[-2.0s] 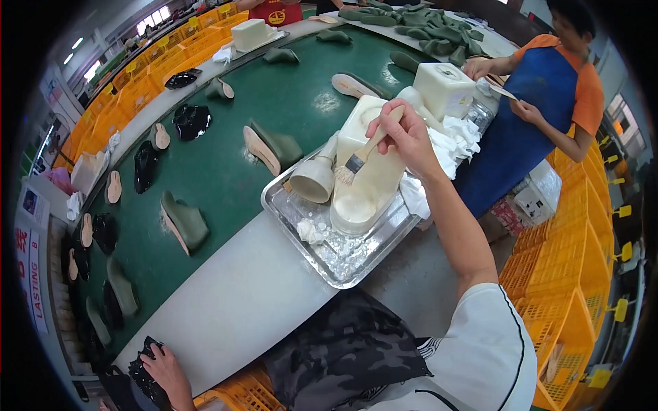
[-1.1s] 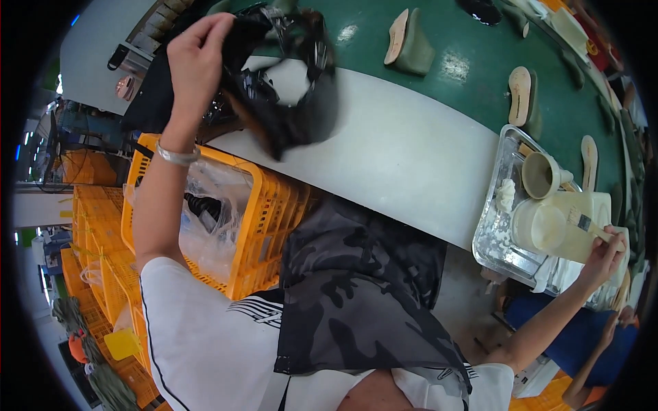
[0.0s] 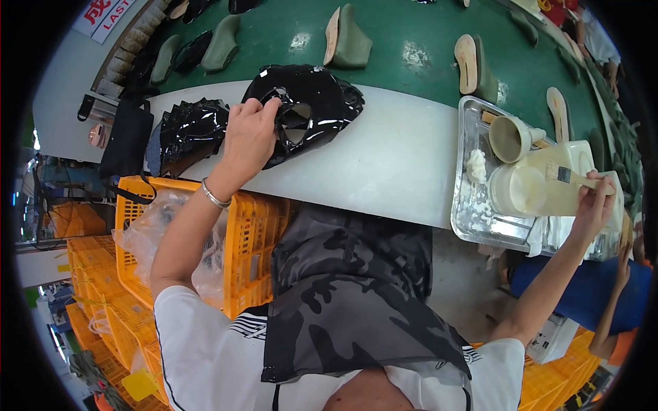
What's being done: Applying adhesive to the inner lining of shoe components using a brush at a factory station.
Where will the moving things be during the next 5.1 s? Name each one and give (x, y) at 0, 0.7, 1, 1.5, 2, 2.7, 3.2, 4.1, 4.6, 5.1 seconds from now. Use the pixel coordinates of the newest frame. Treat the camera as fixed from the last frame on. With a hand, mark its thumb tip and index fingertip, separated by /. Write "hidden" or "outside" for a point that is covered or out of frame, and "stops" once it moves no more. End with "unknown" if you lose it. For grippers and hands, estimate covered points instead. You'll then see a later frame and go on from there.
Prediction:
wooden-handled glue brush: (577, 180) (583, 184) (548, 203) (546, 209) (561, 210) (560, 215) (536, 236) (546, 216) (528, 229) (522, 237)
glossy black shoe upper with patterned lining: (306, 105) (270, 118) (326, 124) (434, 198) (445, 236) (430, 226) (432, 215) (437, 181) (450, 160) (432, 183)
left hand: (270, 125)/(278, 104) (224, 103)/(245, 71) (309, 130)/(333, 119) (427, 192)/(456, 184) (450, 227)/(467, 223) (435, 223)/(454, 208) (439, 216)/(452, 192) (445, 198)/(457, 173) (457, 186)/(469, 173) (458, 204)/(456, 199)
right hand: (604, 182)/(601, 175) (609, 192)/(606, 184) (561, 211)/(566, 206) (564, 215)/(561, 205) (545, 202)/(551, 189) (564, 202)/(563, 194) (555, 240)/(551, 231) (571, 234)/(566, 222) (551, 235)/(547, 228) (543, 230)/(539, 225)

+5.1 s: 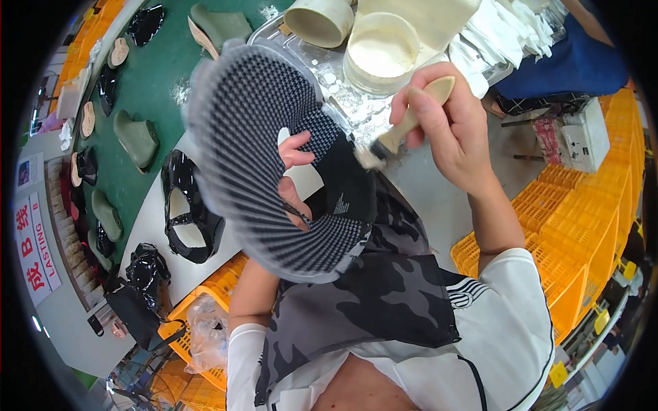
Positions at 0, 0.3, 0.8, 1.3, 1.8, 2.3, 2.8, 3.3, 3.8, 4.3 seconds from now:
wooden-handled glue brush: (404, 125) (398, 112) (437, 177) (397, 95) outside outside (428, 5) (405, 71) (390, 71) (383, 92)
glossy black shoe upper with patterned lining: (280, 162) (298, 179) (279, 210) (273, 177) (123, 144) (115, 201) stops
glossy black shoe upper with patterned lining: (190, 208) (190, 208) (190, 208) (190, 208) (190, 208) (190, 208) (191, 201) (202, 193) (321, 196) (341, 198)
left hand: (292, 177)/(305, 158) (314, 169)/(313, 160) (284, 181)/(277, 161) (289, 178)/(286, 159) (107, 184)/(100, 175) (100, 208)/(91, 205) (193, 213)/(190, 204) (176, 198)/(189, 179) (306, 190)/(325, 162) (333, 194)/(351, 168)
right hand: (425, 88)/(420, 84) (403, 98)/(409, 89) (478, 145)/(462, 127) (420, 72)/(418, 60) outside outside outside (412, 73)/(406, 64) (453, 65)/(414, 40) (373, 115)/(363, 94)

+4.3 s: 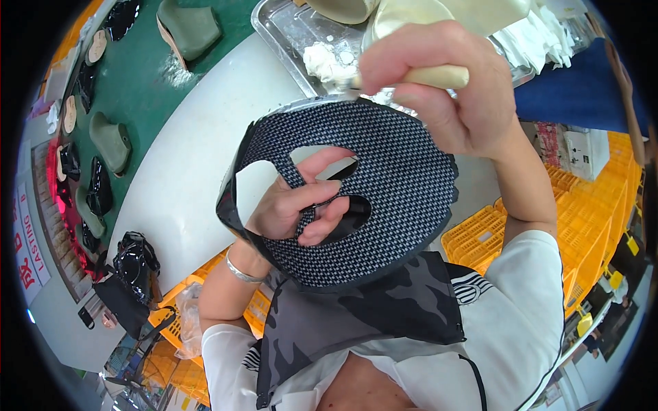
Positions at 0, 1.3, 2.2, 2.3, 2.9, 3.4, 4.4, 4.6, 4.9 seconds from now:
wooden-handled glue brush: (411, 76) (456, 56) (469, 93) (466, 95) (456, 149) (469, 169) outside outside outside
glossy black shoe upper with patterned lining: (339, 190) (328, 176) (285, 117) (282, 117) (269, 141) (280, 206) (177, 101) (126, 109) (105, 159)
left hand: (330, 186)/(352, 156) (311, 184)/(308, 139) (290, 141)/(258, 100) (291, 140)/(258, 99) (301, 148)/(284, 103) (324, 183)/(284, 147) (152, 107)/(144, 91) (108, 131)/(100, 115) (99, 158)/(87, 149)
right hand: (397, 104)/(384, 76) (505, 50)/(483, 33) (525, 81)/(511, 71) (525, 79)/(512, 68) (481, 105)/(470, 102) (495, 127)/(484, 123) unknown

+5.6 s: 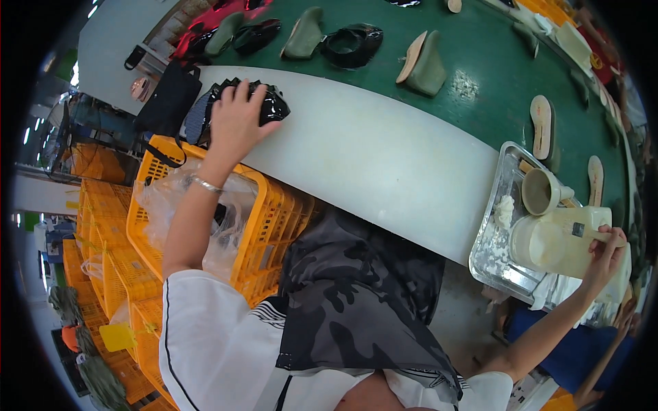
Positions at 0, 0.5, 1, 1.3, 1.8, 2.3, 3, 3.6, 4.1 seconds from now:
stack of black shoe uppers: (239, 109) (236, 110) (251, 100) (320, 111) (292, 116) (301, 119) stops
glossy black shoe upper with patterned lining: hidden hidden hidden hidden (309, 117) (309, 117) (309, 117) (318, 119) (409, 84)
left hand: (273, 123)/(263, 86) (267, 131)/(261, 87) (270, 156)/(266, 91) (281, 172)/(298, 134) (240, 126)/(254, 115) (287, 87)/(297, 76) (297, 106)/(314, 78) (305, 86)/(311, 76) (363, 72)/(374, 59)

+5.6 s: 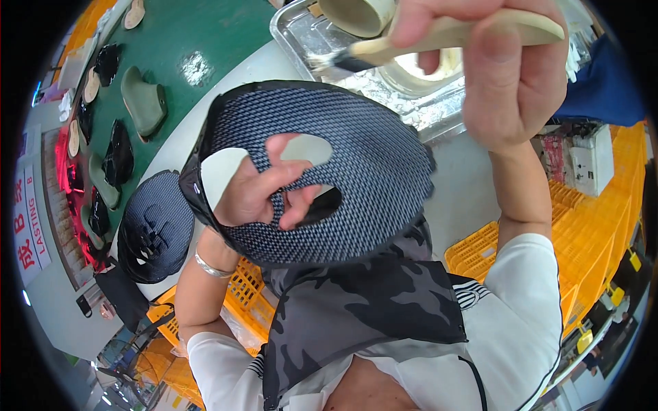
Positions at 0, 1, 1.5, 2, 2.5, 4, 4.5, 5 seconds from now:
wooden-handled glue brush: (427, 41) (443, 65) (486, 112) (480, 116) (479, 101) (467, 166) (433, 200) (455, 54)
glossy black shoe upper with patterned lining: (308, 173) (313, 183) (308, 169) (305, 147) (305, 119) (265, 171) (248, 172) (261, 119)
left hand: (294, 164)/(305, 148) (297, 174)/(309, 151) (297, 181)/(311, 156) (299, 168)/(307, 136) (313, 149)/(316, 116) (269, 178)/(257, 146) (252, 159)/(231, 130) (227, 158)/(213, 127)
right hand: (482, 21)/outside (469, 37)/(458, 33) (523, 96)/(508, 86) (526, 88)/(506, 81) (520, 81)/(506, 70) (499, 141)/(511, 121) (458, 180)/(467, 157) (506, 38)/(510, 21)

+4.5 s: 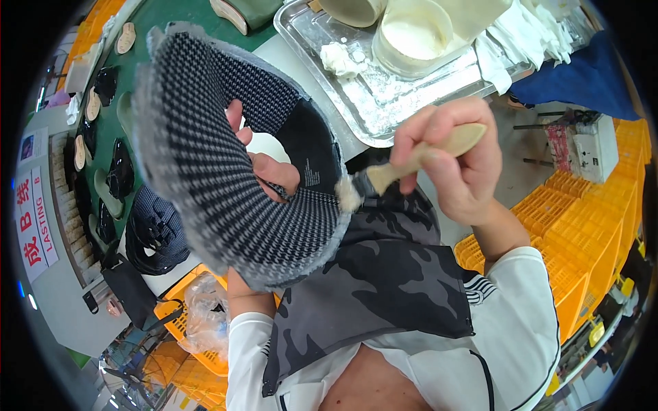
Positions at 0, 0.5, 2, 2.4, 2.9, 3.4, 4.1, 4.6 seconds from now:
wooden-handled glue brush: (406, 164) (410, 25) outside outside outside (439, 38) (388, 68) (381, 52)
glossy black shoe upper with patterned lining: (242, 159) (252, 111) (156, 99) stops
glossy black shoe upper with patterned lining: hidden hidden (173, 204) (153, 182) (229, 160) (208, 166) (345, 199) (336, 186)
left hand: (244, 146)/(222, 119) (221, 146)/(208, 119) (135, 220)/(130, 218) (123, 217)/(113, 224) (224, 201)/(212, 176) (196, 187)/(188, 153) (314, 186)/(347, 173) (309, 185)/(337, 165)
right hand: (429, 142)/(437, 119) outside unknown

